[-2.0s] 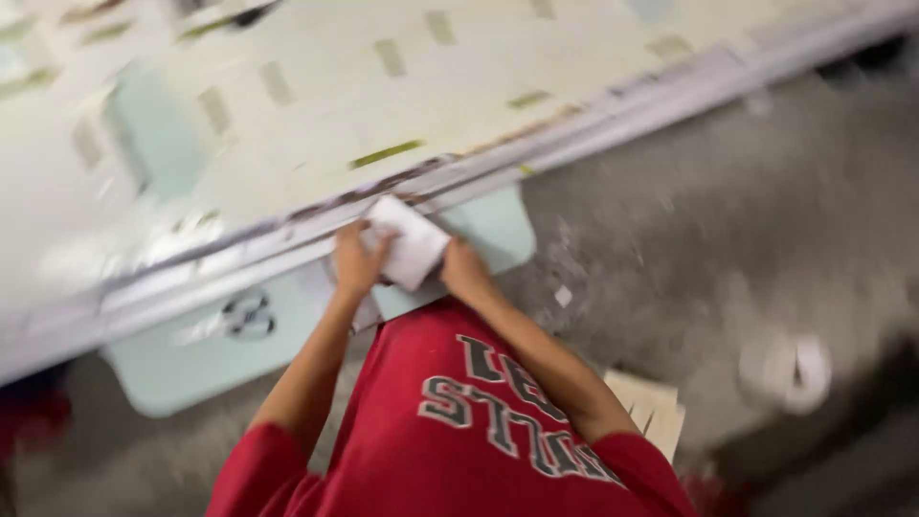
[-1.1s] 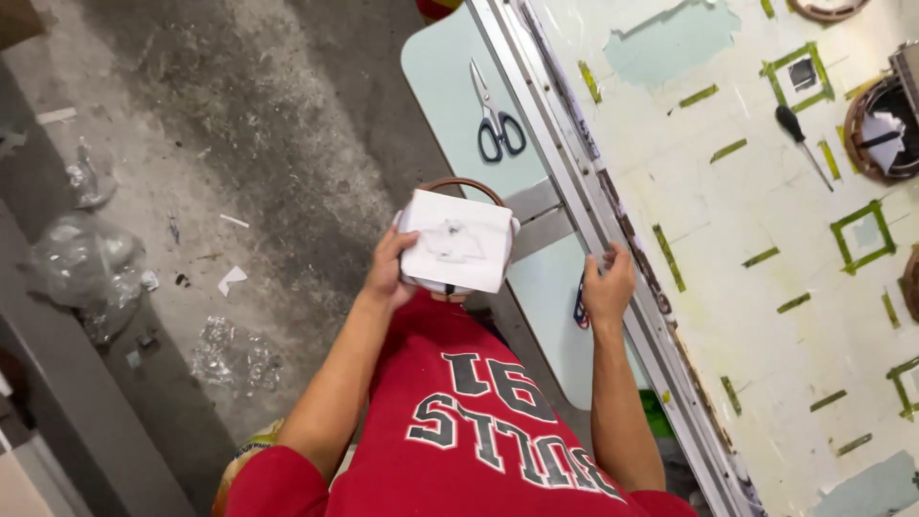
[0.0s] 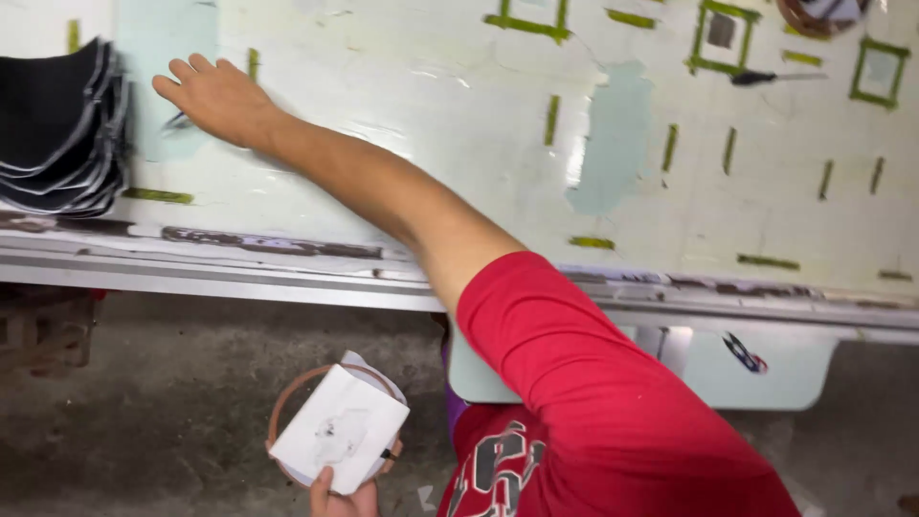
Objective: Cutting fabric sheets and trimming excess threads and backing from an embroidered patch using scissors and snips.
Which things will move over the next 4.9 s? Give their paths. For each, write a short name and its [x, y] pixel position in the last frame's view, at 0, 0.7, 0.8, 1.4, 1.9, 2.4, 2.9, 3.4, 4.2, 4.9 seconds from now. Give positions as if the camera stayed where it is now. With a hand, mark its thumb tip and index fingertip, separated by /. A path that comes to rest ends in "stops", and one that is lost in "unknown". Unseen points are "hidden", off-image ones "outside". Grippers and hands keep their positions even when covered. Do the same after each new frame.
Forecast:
brown embroidery hoop with patch fabric and white backing: hidden [840, 361] outside outside outside outside outside outside outside outside
thread snips with red and purple handles: [178, 122] [891, 401] outside outside outside outside outside outside outside outside
right hand: [196, 100]/[185, 100] [883, 413]/[884, 406] outside outside outside outside outside outside outside outside

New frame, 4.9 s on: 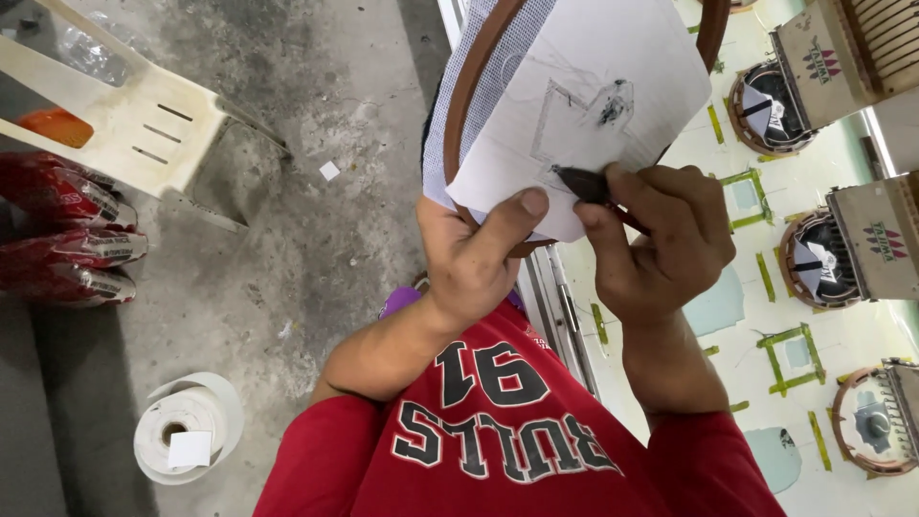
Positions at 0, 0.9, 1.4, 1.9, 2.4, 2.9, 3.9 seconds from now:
brown embroidery hoop with patch fabric and white backing: [577, 103] [569, 101] [578, 103] [663, 160] [655, 224] [674, 176] [481, 168]
thread snips with red and purple handles: [603, 194] [601, 192] [590, 194] [700, 183] [826, 171] [853, 203] [577, 158]
left hand: [532, 190]/[511, 123] [527, 190]/[505, 122] [541, 194]/[524, 142] [579, 220]/[575, 225] [557, 276]/[577, 270] [457, 186]/[454, 91] [427, 120]/[409, 96]
right hand: [587, 198]/[616, 181] [585, 201]/[615, 174] [589, 196]/[612, 184] [724, 153]/[728, 133] [740, 187]/[733, 135] [784, 222]/[814, 136] [560, 192]/[607, 119]

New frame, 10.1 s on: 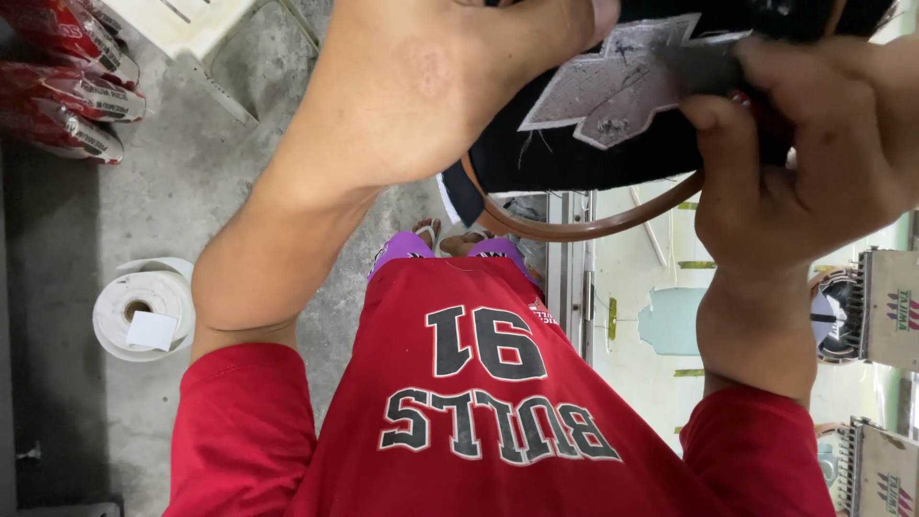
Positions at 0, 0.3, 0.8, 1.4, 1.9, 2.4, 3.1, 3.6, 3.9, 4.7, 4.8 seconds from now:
brown embroidery hoop with patch fabric and white backing: hidden hidden hidden [541, 128] [590, 229] [724, 203] [862, 129] [717, 21] [653, 30] [657, 44] [644, 43]
thread snips with red and purple handles: [725, 75] [751, 76] [697, 130] [627, 126] [684, 213] [735, 290] [822, 219] [744, 132] [690, 145] [682, 144] [672, 141]
right hand: [709, 92]/[755, 51] [718, 86]/[798, 37] [661, 146]/[726, 92] [617, 148]/[634, 124] [639, 215]/[635, 220] [720, 283]/[745, 276] [794, 214]/[844, 213] [704, 147]/[781, 109] [656, 161]/[727, 119] [647, 163]/[709, 123] [644, 152]/[695, 122]

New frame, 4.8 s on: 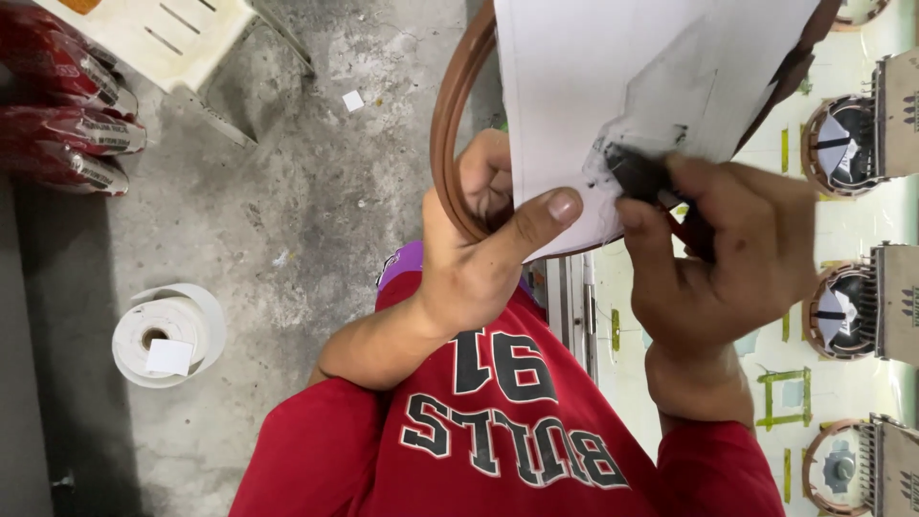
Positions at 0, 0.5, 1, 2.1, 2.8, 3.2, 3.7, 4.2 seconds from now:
brown embroidery hoop with patch fabric and white backing: [625, 103] [623, 108] [641, 115] [625, 104] [627, 105] [631, 108] [652, 116] [658, 128]
thread snips with red and purple handles: [661, 187] [673, 203] [673, 201] [663, 192] [804, 161] [903, 132] [775, 174] [760, 187]
left hand: [567, 198]/[555, 160] [564, 202]/[551, 169] [585, 208]/[571, 188] [599, 202]/[567, 185] [609, 210]/[584, 186] [603, 186]/[587, 164] [598, 186]/[588, 139] [601, 205]/[590, 152]
right hand: [633, 199]/[683, 165] [652, 220]/[698, 182] [647, 207]/[684, 194] [647, 191]/[668, 193] [792, 196]/[783, 160] outside [750, 179]/[787, 152] [732, 199]/[783, 162]

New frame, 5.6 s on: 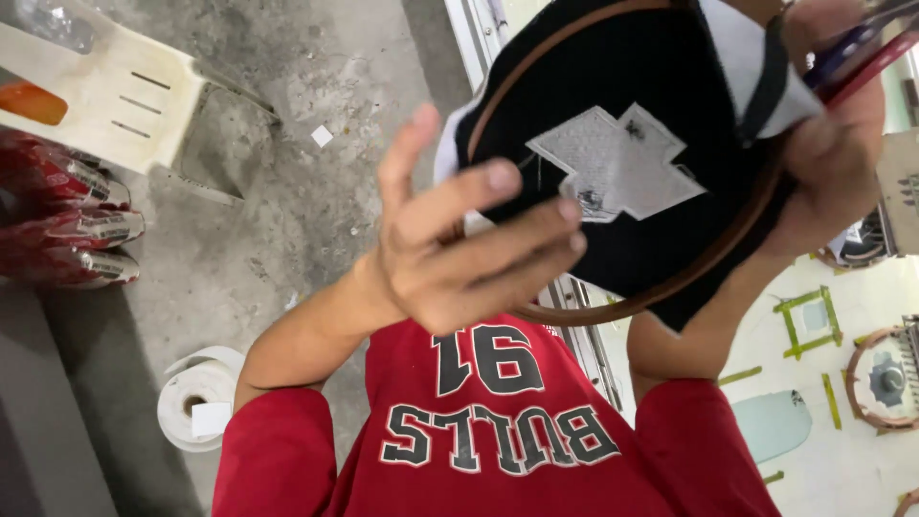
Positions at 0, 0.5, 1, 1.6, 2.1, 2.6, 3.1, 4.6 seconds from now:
brown embroidery hoop with patch fabric and white backing: [632, 158] [661, 180] [665, 190] [660, 197] [656, 196] [651, 201] [648, 205] [509, 188]
thread snips with red and purple handles: [862, 50] hidden hidden [908, 117] [906, 118] [901, 119] [893, 112] [731, 9]
left hand: [588, 233]/[580, 247] [568, 283]/[586, 298] [570, 286]/[587, 300] [572, 297]/[579, 310] [558, 303]/[582, 308] [550, 304]/[582, 313] [558, 371]/[529, 362] [411, 188]/[419, 66]

